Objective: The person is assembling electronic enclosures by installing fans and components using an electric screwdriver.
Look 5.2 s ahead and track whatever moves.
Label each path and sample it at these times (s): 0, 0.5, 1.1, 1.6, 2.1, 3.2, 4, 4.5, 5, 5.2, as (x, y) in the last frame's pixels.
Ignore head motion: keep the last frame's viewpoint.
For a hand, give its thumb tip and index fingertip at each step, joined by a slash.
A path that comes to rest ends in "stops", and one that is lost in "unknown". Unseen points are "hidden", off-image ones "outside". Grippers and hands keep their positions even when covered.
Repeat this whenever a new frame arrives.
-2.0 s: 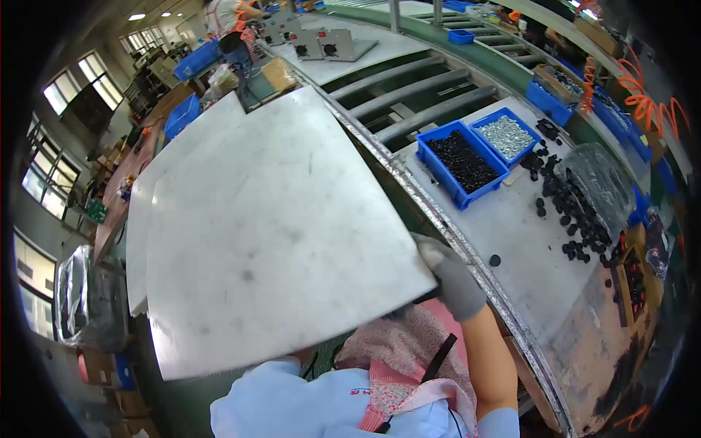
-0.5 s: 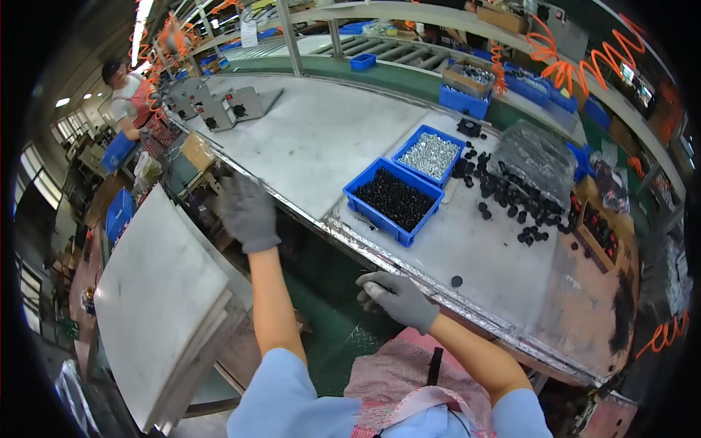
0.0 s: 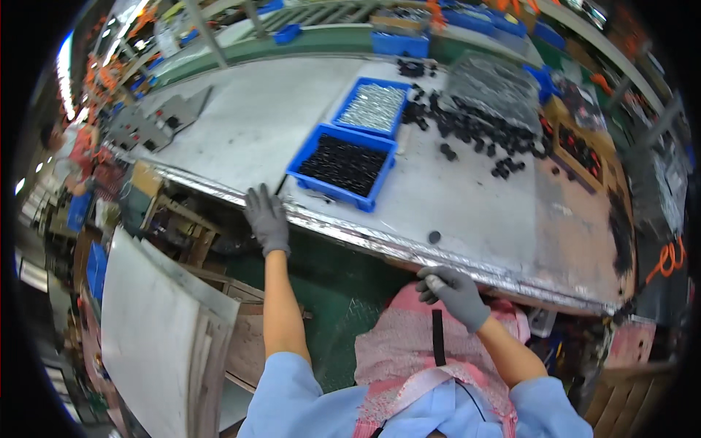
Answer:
grey vented metal enclosure panel: hidden hidden hidden hidden (446, 421) (565, 351) (522, 223) (479, 231) (498, 251) (500, 247)
grey vented metal enclosure panel: hidden hidden hidden hidden (442, 428) (575, 361) (512, 264) (511, 334) (547, 278) (543, 255)
left hand: (277, 199)/(262, 185) (261, 197)/(252, 187) (273, 191)/(271, 181) (290, 196)/(287, 187) (292, 199)/(290, 190) (447, 223)/(447, 196) (467, 232)/(466, 194) (506, 308)/(521, 294) (524, 334)/(527, 326) (527, 327)/(529, 318)
right hand: (431, 280)/(421, 276) (461, 306)/(456, 301) (514, 386)/(516, 381) (462, 404)/(453, 408) (477, 420)/(470, 423) (576, 378)/(587, 365) (594, 213)/(583, 215) (575, 339)/(564, 351) (550, 326)/(542, 318) (543, 318)/(531, 310)

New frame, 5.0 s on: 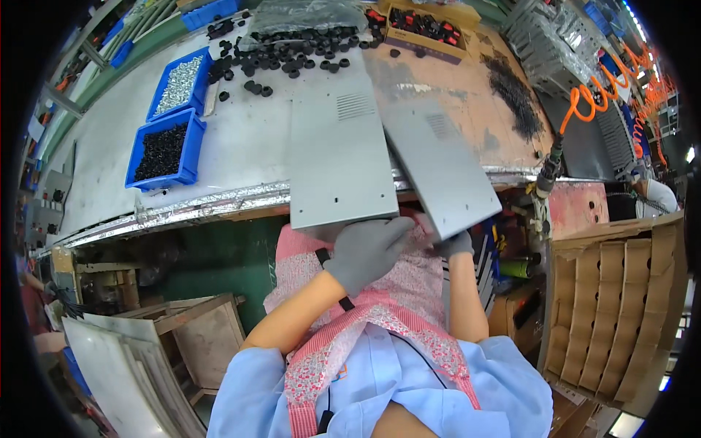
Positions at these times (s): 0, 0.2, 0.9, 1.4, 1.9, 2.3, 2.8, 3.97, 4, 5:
grey vented metal enclosure panel: (341, 159) (344, 154) (352, 145) stops
grey vented metal enclosure panel: (441, 166) (425, 145) (430, 139) stops
left hand: (406, 237)/(408, 227) (410, 227)/(410, 216) (355, 217)/(357, 172) (284, 135)/(267, 109) (293, 76)/(276, 55) (311, 66)/(309, 54) (299, 52)/(312, 47) (280, 53)/(290, 52) (282, 53)/(292, 52) (375, 96)/(378, 90)
right hand: (465, 214)/(452, 209) (452, 209)/(434, 205) (443, 181)/(449, 163) (370, 116)/(378, 95) (320, 75)/(342, 52) (325, 59)/(327, 44) (334, 38)/(323, 43) (327, 73)/(343, 68) (326, 75)/(342, 68) (402, 79)/(398, 89)

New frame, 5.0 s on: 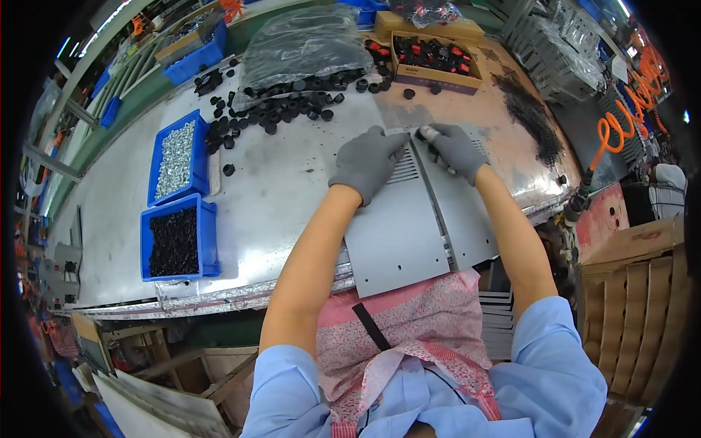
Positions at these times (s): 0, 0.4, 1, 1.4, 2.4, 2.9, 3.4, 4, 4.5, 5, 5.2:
black rubber foot: hidden hidden (345, 137) (338, 145) (351, 158) stops
black rubber foot: hidden hidden hidden hidden hidden hidden (419, 223) (438, 224) stops
black rubber foot: hidden hidden hidden hidden hidden hidden (475, 205) (454, 211) stops
black rubber foot: hidden hidden hidden hidden hidden hidden hidden hidden (401, 219) (408, 237) (410, 239)
black rubber foot: hidden hidden hidden hidden hidden hidden hidden hidden (503, 202) (497, 213) (495, 217)
left hand: (400, 151)/(401, 142) (368, 125)/(369, 112) (356, 147)/(361, 136) (348, 159)/(348, 151) (357, 217)/(349, 200) (414, 225)/(415, 200) (415, 226)/(409, 205) (432, 221)/(429, 207) (405, 218)/(398, 206) (406, 229)/(398, 219) (339, 202)/(358, 198)
right hand: (425, 128)/(420, 137) (427, 130)/(430, 140) (438, 127)/(444, 135) (466, 122)/(467, 122) (499, 149)/(496, 145) (460, 170)/(456, 165) (474, 194)/(476, 184) (453, 205)/(456, 194) (503, 171)/(487, 172) (471, 185)/(472, 173) (508, 181)/(508, 170)

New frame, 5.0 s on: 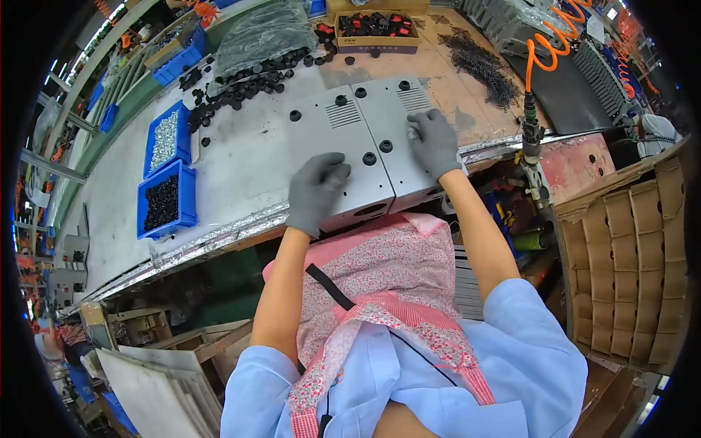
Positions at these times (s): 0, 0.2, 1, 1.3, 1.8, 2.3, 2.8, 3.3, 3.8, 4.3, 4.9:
handful of silver screws: hidden hidden hidden hidden (173, 133) (161, 142) (158, 144) (163, 146) (212, 147) (340, 207) (340, 212)
power screwdriver with orange coiled hose: (531, 140) (531, 140) (531, 140) (531, 140) (544, 139) (541, 145) (569, 109) (521, 169) (428, 149) (339, 169) (335, 188)
left hand: (340, 165)/(336, 160) (279, 148)/(298, 145) (254, 118)/(263, 114) (193, 132)/(191, 122) (177, 128)/(176, 134) (150, 133)/(165, 132) (151, 134)/(162, 135) (147, 145)/(159, 136) (203, 138)/(211, 127) (338, 179)/(357, 177) (333, 169)/(357, 190)
right hand: (412, 129)/(413, 119) (444, 118)/(444, 108) (482, 149)/(479, 139) (556, 136)/(561, 129) (554, 130)/(545, 129) (538, 147)/(546, 137) (585, 124)/(578, 109) (572, 142)/(558, 116) (541, 177)/(516, 128) (452, 195)/(445, 151) (425, 234)/(408, 167)

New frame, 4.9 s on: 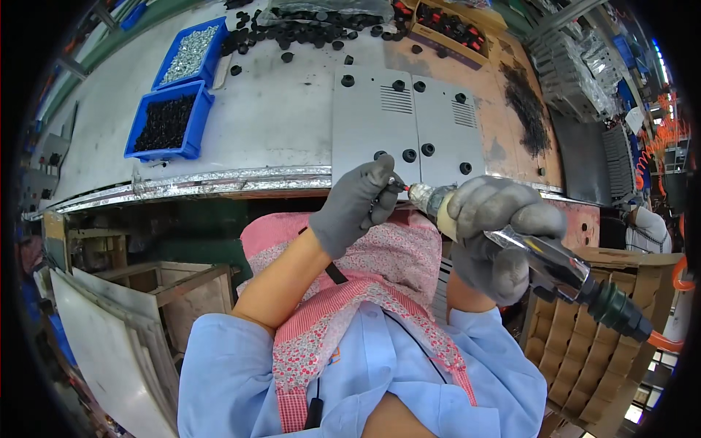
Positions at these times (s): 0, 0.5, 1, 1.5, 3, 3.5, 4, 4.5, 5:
handful of silver screws: (376, 201) (361, 165) hidden hidden (369, 166) (383, 177) (386, 177) (370, 132) hidden
power screwdriver with orange coiled hose: (531, 250) (518, 224) (491, 104) (393, 21) (574, 220) (553, 223) (550, 221) (569, 191) (503, 76)
left hand: (389, 158)/(396, 184) (372, 134)/(385, 144) (355, 84)/(345, 73) (353, 83)/(347, 74) (375, 135)/(390, 135) (397, 148)/(410, 143) (399, 140)/(414, 144) (388, 107)/(389, 99) (410, 88)/(402, 82)
right hand: (512, 279)/(523, 221) (519, 256)/(530, 195) (463, 93)/(467, 61) (359, 19)/(366, 12) (538, 213)/(552, 164) (503, 211)/(528, 172) (511, 212)/(531, 173) (543, 193)/(560, 150) (460, 56)/(471, 46)

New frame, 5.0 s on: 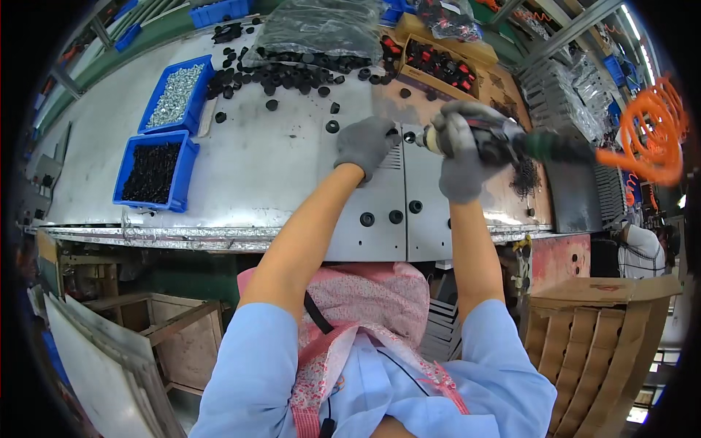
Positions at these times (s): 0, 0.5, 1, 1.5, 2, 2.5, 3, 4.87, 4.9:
handful of silver screws: hidden hidden hidden (371, 203) (387, 240) (386, 241) (385, 242) hidden hidden
power screwdriver with orange coiled hose: (495, 142) (449, 91) (524, 221) (546, 312) (548, 323) (545, 330) (543, 326) (502, 133) (510, 148)
left hand: (398, 138)/(390, 130) (398, 139)/(388, 135) (392, 117)/(383, 111) (376, 175)/(390, 172) (400, 220)/(420, 213) (404, 218)/(423, 218) (403, 213)/(420, 221) (411, 137)/(409, 129) (412, 136)/(410, 127)
right hand: (450, 116)/(462, 104) (417, 82)/(421, 81) (482, 205)/(499, 177) (521, 311)/(540, 271) (517, 320)/(544, 283) (523, 332)/(546, 297) (521, 332)/(543, 295) (459, 109)/(468, 104) (468, 124)/(478, 116)

